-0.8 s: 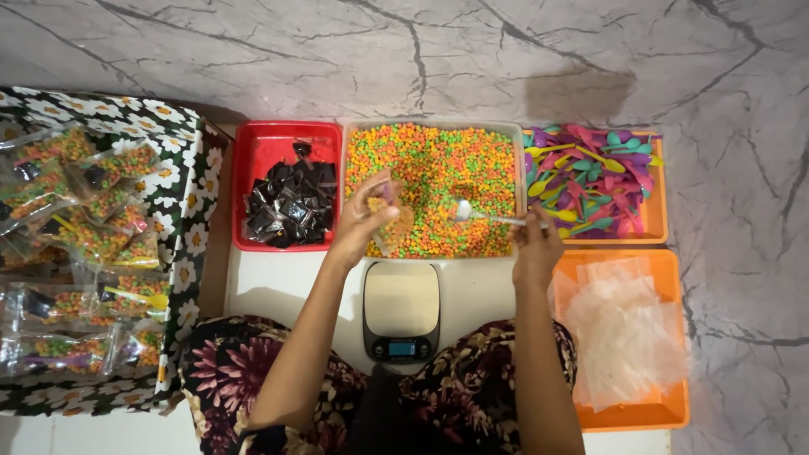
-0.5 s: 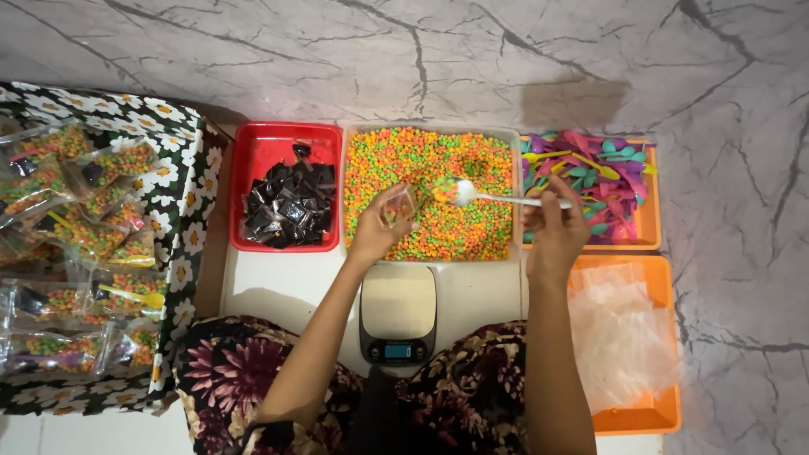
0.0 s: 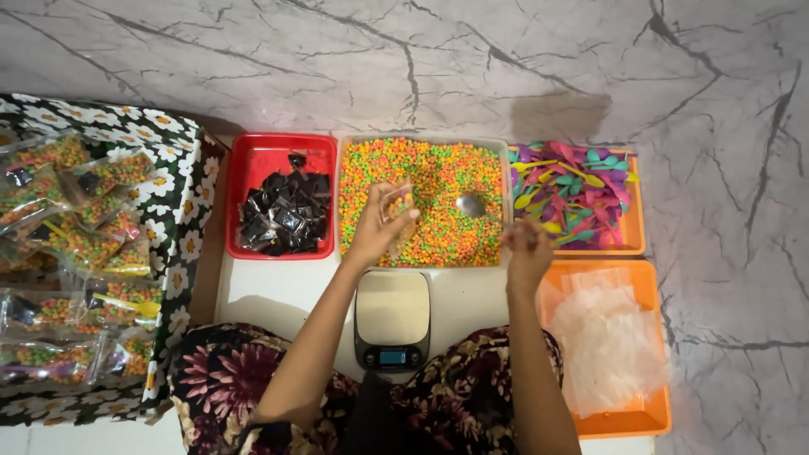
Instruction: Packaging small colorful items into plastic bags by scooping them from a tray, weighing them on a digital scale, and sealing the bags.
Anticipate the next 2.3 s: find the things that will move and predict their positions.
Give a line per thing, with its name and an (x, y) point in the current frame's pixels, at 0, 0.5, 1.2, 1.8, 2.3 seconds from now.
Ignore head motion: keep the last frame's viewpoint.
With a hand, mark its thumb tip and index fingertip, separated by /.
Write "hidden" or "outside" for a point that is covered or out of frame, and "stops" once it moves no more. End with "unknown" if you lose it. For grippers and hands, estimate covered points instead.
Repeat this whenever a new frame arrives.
clear plastic bag of colorful pellets: (398, 212) (410, 242) (422, 300) (415, 299) (403, 292)
left hand: (418, 212)/(399, 193) (392, 225)/(401, 205) (328, 299)/(320, 293) (321, 313)/(308, 295) (331, 321)/(320, 301)
right hand: (519, 226)/(528, 216) (442, 246)/(467, 202) (454, 299)/(459, 296) (449, 306)/(449, 301) (437, 300)/(441, 291)

